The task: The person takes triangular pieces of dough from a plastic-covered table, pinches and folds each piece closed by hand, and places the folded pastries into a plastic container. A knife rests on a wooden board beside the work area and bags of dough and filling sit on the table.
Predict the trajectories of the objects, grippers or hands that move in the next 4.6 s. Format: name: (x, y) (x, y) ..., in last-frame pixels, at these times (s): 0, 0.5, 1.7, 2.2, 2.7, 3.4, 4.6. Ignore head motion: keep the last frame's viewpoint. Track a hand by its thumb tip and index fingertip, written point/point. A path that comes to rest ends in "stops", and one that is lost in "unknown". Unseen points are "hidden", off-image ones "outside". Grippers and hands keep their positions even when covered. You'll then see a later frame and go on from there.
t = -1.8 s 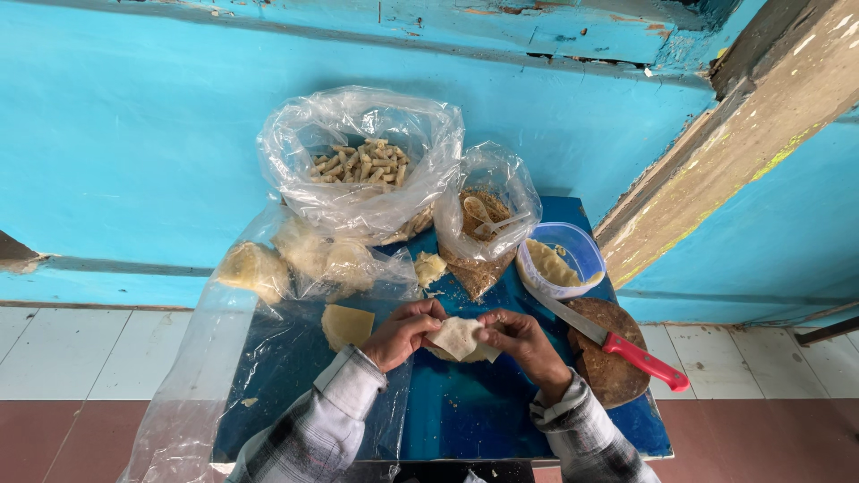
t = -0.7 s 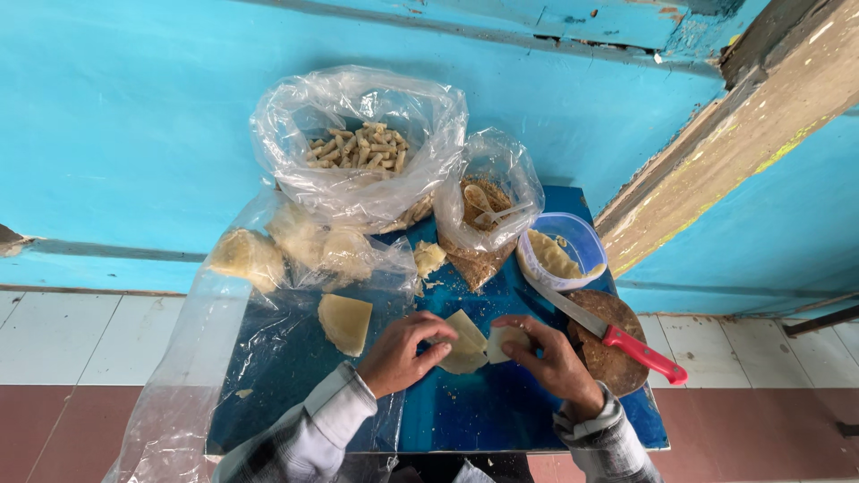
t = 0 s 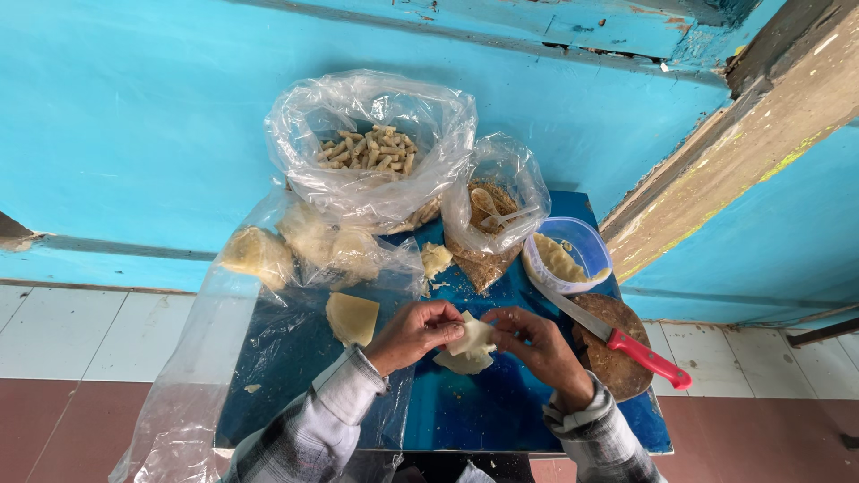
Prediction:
triangular dough wrapper: (471, 335) (452, 319) (462, 331) (459, 336) (467, 327) (465, 339) (474, 344)
small dough wrapper piece: hidden (454, 351) (529, 359) (532, 365) (532, 365) (523, 358) (516, 347)
left hand: (460, 328)/(460, 330) (450, 303)/(449, 303) (456, 323)/(459, 311) (459, 317)/(461, 315) (462, 313)/(457, 312) (451, 355)/(443, 335) (472, 345)/(471, 344)
right hand: (494, 336)/(486, 318) (465, 367)/(467, 362) (547, 357)/(540, 355) (546, 361)/(540, 361) (545, 362)/(540, 359) (533, 355)/(527, 354) (533, 346)/(528, 345)

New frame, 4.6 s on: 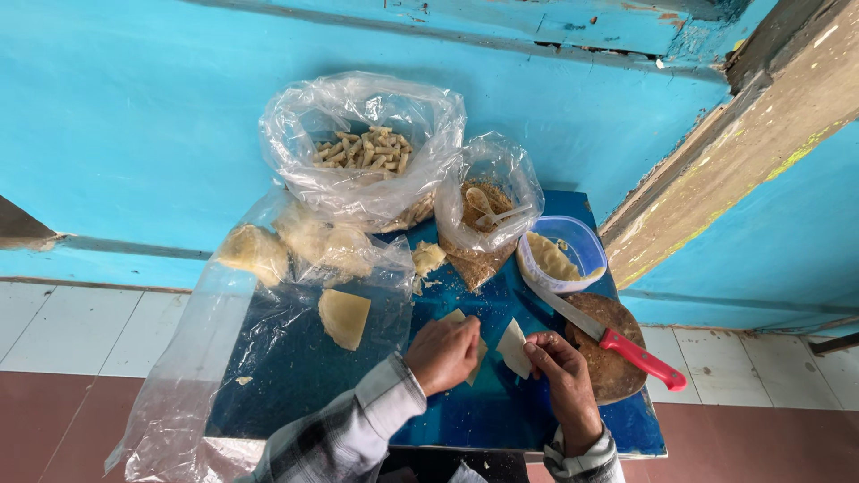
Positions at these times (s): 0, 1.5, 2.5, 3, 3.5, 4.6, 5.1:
triangular dough wrapper: (470, 343) (450, 333) stops
small dough wrapper piece: (514, 347) (464, 349) (465, 374) (464, 347) (463, 349) hidden hidden
left hand: (469, 345)/(468, 344) (447, 351)/(439, 334) (461, 384)/(468, 364) (446, 346)/(441, 336) (447, 349)/(439, 340) (443, 341)/(441, 340) (443, 337)/(440, 336)
right hand: (530, 347)/(526, 345) (470, 334)/(471, 327) (479, 363)/(466, 338) (479, 340)/(478, 329) (477, 339)/(479, 327) (550, 284)/(557, 274) (548, 282)/(559, 269)

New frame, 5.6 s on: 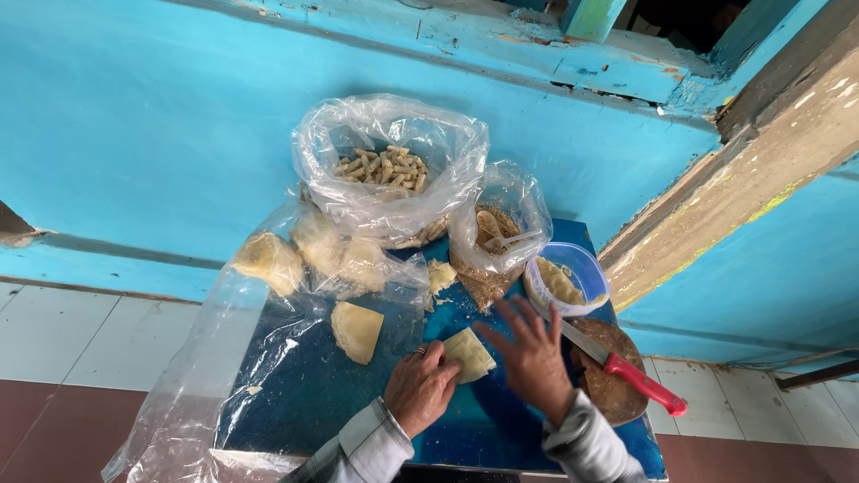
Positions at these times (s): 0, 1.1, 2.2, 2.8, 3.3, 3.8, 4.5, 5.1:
small clear plastic spoon: (510, 240) (520, 268) (509, 247) (484, 240) (507, 251) (497, 234) (502, 242) (482, 344)
left hand: (456, 380)/(456, 371) (458, 392)/(460, 377) (437, 363)/(437, 358) (439, 365)/(434, 367) (439, 364)/(436, 363) (449, 353)/(447, 350) (444, 353)/(444, 350) (450, 373)/(448, 330)
right hand: (515, 348)/(481, 322) (525, 289)/(516, 276) (518, 245)/(515, 249) (490, 238)/(489, 245) (525, 258)/(521, 258) (511, 242)/(507, 240) (516, 241)/(518, 241) (503, 344)/(499, 340)

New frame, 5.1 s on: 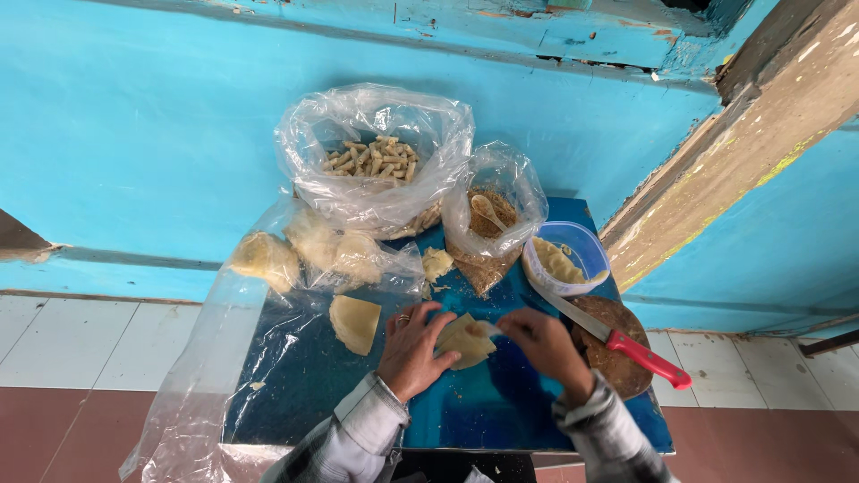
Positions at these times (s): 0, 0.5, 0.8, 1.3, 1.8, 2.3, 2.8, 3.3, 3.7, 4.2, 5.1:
small clear plastic spoon: (486, 329) (472, 351) (470, 355) (471, 355) (475, 350) (512, 256) (494, 226) stops
left hand: (455, 359)/(451, 317) (459, 365)/(456, 317) (456, 369)/(455, 322) (460, 369)/(457, 327) (450, 356)/(449, 324) (440, 362)/(439, 356) (447, 360)/(442, 357) (451, 364)/(449, 353) (457, 370)/(459, 348) (459, 365)/(457, 360) (458, 346)/(451, 341)
right hand: (507, 328)/(503, 324) (487, 353)/(484, 346) (488, 355)/(483, 348) (490, 355)/(484, 347) (494, 351)/(488, 345) (530, 257)/(529, 257) (490, 362)/(502, 358) (484, 361)/(492, 359) (477, 369)/(482, 358) (473, 364)/(473, 359) (464, 359)/(467, 350)

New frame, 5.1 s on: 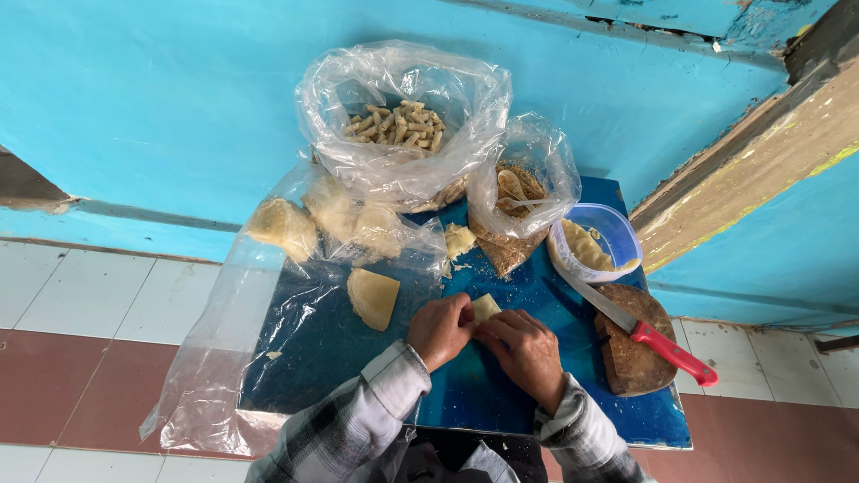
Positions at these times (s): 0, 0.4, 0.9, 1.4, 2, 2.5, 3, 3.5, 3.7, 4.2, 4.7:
triangular dough wrapper: (485, 310) (483, 309) (484, 308) (484, 306) (482, 306) (510, 275) (549, 231) (609, 164) hidden hidden hidden
left hand: (473, 324)/(466, 318) (478, 331)/(475, 325) (476, 324)/(476, 318) (474, 317)/(471, 315) (470, 318)/(472, 307) (469, 315)/(471, 305) (482, 300)/(473, 302) (476, 317)/(467, 312) stops
right hand: (480, 338)/(483, 329) (484, 328)/(484, 317) (481, 324)/(485, 315) (484, 323)/(487, 316) (484, 319)/(485, 312) (491, 309)/(485, 301) (487, 311)/(486, 295) (603, 160)/(620, 159) (515, 193)/(501, 173) (573, 275)/(583, 269) (574, 274)/(587, 259)

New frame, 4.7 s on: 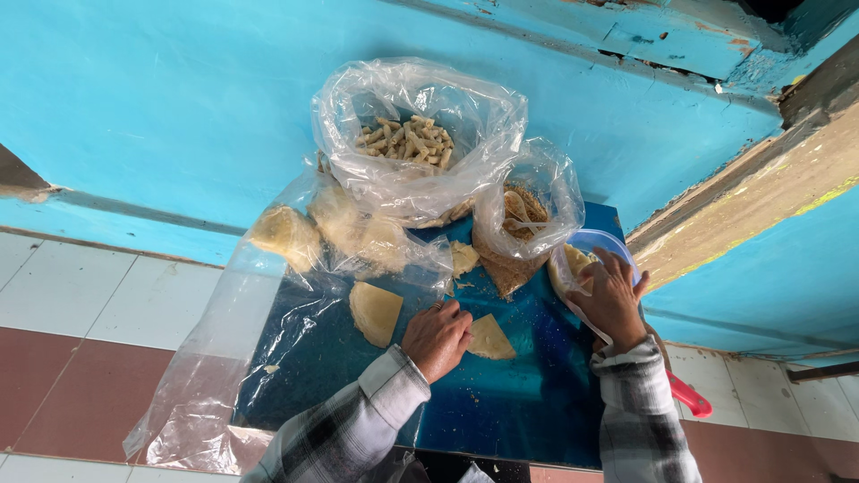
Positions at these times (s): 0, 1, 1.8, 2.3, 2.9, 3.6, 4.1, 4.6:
left hand: (469, 336)/(461, 330) (466, 334)/(460, 330) (460, 341)/(451, 332) (451, 338)/(443, 332) (451, 337)/(444, 331) (455, 328)/(455, 317) (452, 331)/(453, 321) (472, 334)/(467, 326)
right hand: (568, 295)/(581, 281) (531, 334)/(501, 308) (504, 350)/(505, 333) (494, 351)/(502, 340) (490, 352)/(495, 337) (469, 348)/(481, 334) (493, 346)/(499, 339) (493, 337)/(493, 322)

